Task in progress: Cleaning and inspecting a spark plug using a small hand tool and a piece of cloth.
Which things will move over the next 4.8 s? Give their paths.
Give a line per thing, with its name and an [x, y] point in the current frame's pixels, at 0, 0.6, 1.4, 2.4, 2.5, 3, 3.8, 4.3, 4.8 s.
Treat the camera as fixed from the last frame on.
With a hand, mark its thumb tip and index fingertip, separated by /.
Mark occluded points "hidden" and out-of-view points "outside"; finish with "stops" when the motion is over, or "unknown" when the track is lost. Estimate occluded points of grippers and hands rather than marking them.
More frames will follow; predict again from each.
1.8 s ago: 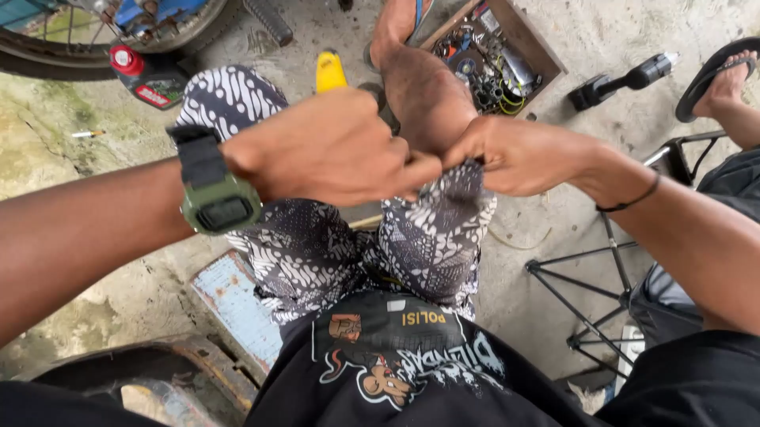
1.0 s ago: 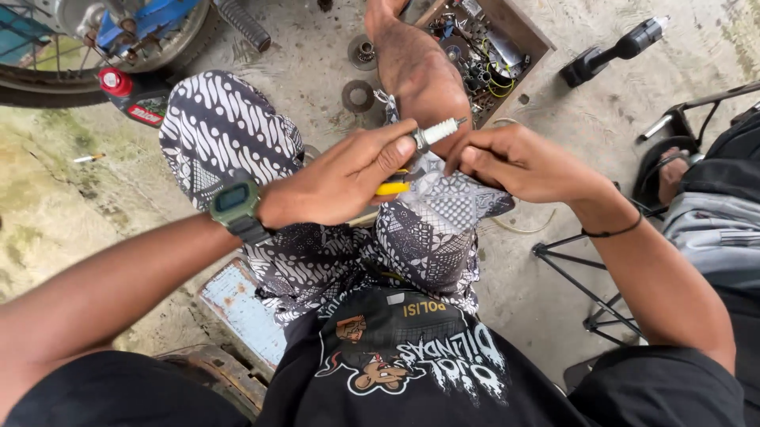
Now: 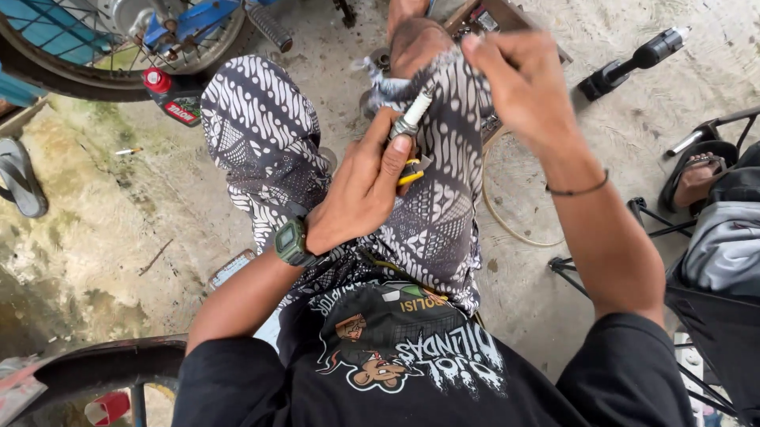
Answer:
spark plug: [408, 121] [407, 103] hidden hidden [423, 127] [423, 120] [424, 107] [451, 140] [428, 135]
yellow utility knife: [411, 176] [423, 151] [313, 152] [432, 177] [427, 164] [402, 174] [418, 170] [405, 193] [426, 192]
left hand: [401, 140]/[412, 140] [411, 124]/[403, 116] [428, 109]/[405, 115] [434, 140]/[429, 159] [435, 140]/[408, 148] [416, 130]/[417, 158] [421, 130]/[430, 160] [431, 149]/[416, 185] [426, 152]/[423, 154]
right hand: [468, 39]/[494, 92] [505, 39]/[476, 64] [437, 80]/[420, 84] [453, 100]/[424, 104] [448, 99]/[416, 107] [444, 99]/[410, 91] [439, 113]/[409, 97] [461, 138]/[440, 136] [445, 123]/[428, 129]

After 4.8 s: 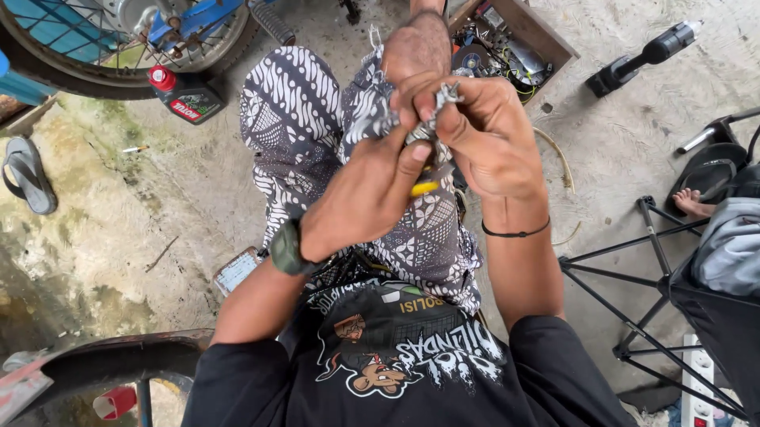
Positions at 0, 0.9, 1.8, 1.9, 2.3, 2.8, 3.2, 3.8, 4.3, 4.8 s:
spark plug: [425, 129] [430, 142] [405, 120] [401, 117] [410, 114] [415, 115] [417, 141] [359, 120] [346, 121] [298, 125]
yellow utility knife: [424, 187] [407, 209] [411, 184] [411, 179] [417, 168] [418, 170] [379, 191] [375, 187] [375, 185] [388, 185]
left hand: [423, 147]/[421, 150] [404, 154]/[432, 191] [410, 142]/[412, 136] [411, 140]/[408, 135] [418, 140]/[397, 115] [422, 136]/[400, 121] [388, 139]/[405, 192] [356, 138]/[388, 164] [344, 140]/[374, 147] [302, 145]/[341, 157]
right hand: [440, 115]/[425, 123] [452, 127]/[427, 134] [465, 89]/[426, 81] [453, 95]/[424, 83] [422, 114]/[410, 91] [430, 93]/[409, 105] [432, 100]/[415, 107] [408, 206]/[404, 209] [389, 207]/[397, 149] [424, 184]/[426, 146]

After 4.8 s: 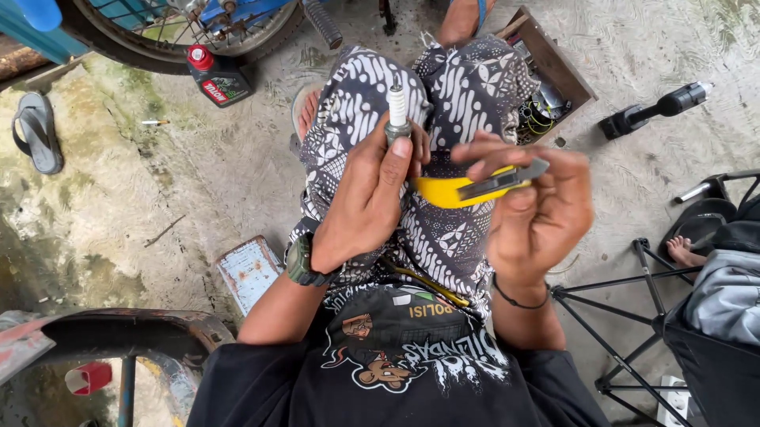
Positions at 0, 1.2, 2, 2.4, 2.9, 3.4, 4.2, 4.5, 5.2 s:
spark plug: [398, 121] [389, 114] [419, 148] [430, 148] [423, 153] [441, 160] [414, 149] [411, 147] [414, 153]
yellow utility knife: [475, 187] [479, 121] [488, 179] [504, 180] [492, 187] [518, 191] [485, 167] [468, 152] [461, 157]
left hand: [406, 139]/[424, 156] [399, 129]/[407, 118] [432, 167]/[431, 136] [445, 170]/[443, 140] [437, 172]/[437, 139] [454, 179]/[451, 142] [426, 162]/[420, 148] [426, 156]/[426, 142] [426, 160]/[420, 147]
right hand: [516, 191]/[515, 157] [429, 112]/[427, 100] [448, 164]/[449, 153] [461, 166]/[462, 151] [446, 171]/[450, 156] [474, 171]/[475, 159] [460, 168]/[466, 132] [449, 156]/[440, 122] [431, 152]/[433, 131]

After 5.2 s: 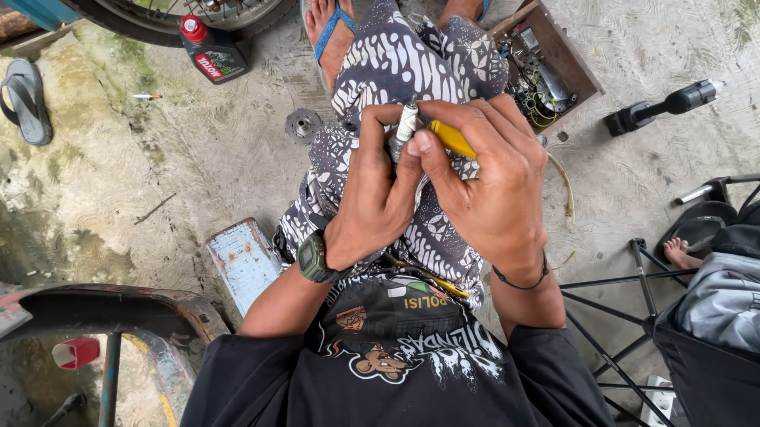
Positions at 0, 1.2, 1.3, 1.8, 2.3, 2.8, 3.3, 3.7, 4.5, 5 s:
spark plug: [404, 133] [399, 134] [398, 135] [402, 139] [397, 136] [394, 120] [371, 121] [374, 132] [387, 124] [387, 137]
yellow utility knife: [452, 139] [451, 149] [450, 148] [451, 148] [455, 145] [471, 145] [459, 167] [449, 173] [460, 126] [438, 153]
left hand: [416, 141]/[411, 127] [407, 142]/[396, 142] [407, 141]/[396, 141] [414, 145]/[401, 141] [411, 141]/[397, 138] [388, 131]/[399, 134] [362, 122]/[385, 117] [372, 137]/[372, 130] [377, 142]/[377, 156] [381, 155]/[376, 164]
right hand: [420, 131]/[424, 109] [419, 130]/[412, 108] [417, 131]/[411, 111] [420, 131]/[419, 118] [423, 126]/[418, 109] [442, 128]/[443, 111] [410, 170]/[437, 131] [398, 165]/[416, 137] [421, 117]/[422, 89] [412, 145]/[416, 136]

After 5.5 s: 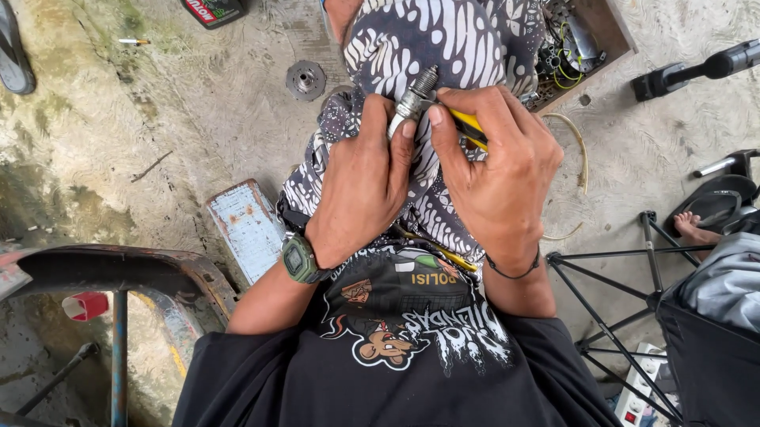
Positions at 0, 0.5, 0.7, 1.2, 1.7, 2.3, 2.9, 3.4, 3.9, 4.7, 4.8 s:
yellow utility knife: [468, 125] [466, 129] [462, 124] [461, 119] [459, 121] [455, 121] [456, 117] [472, 115] [453, 118] stops

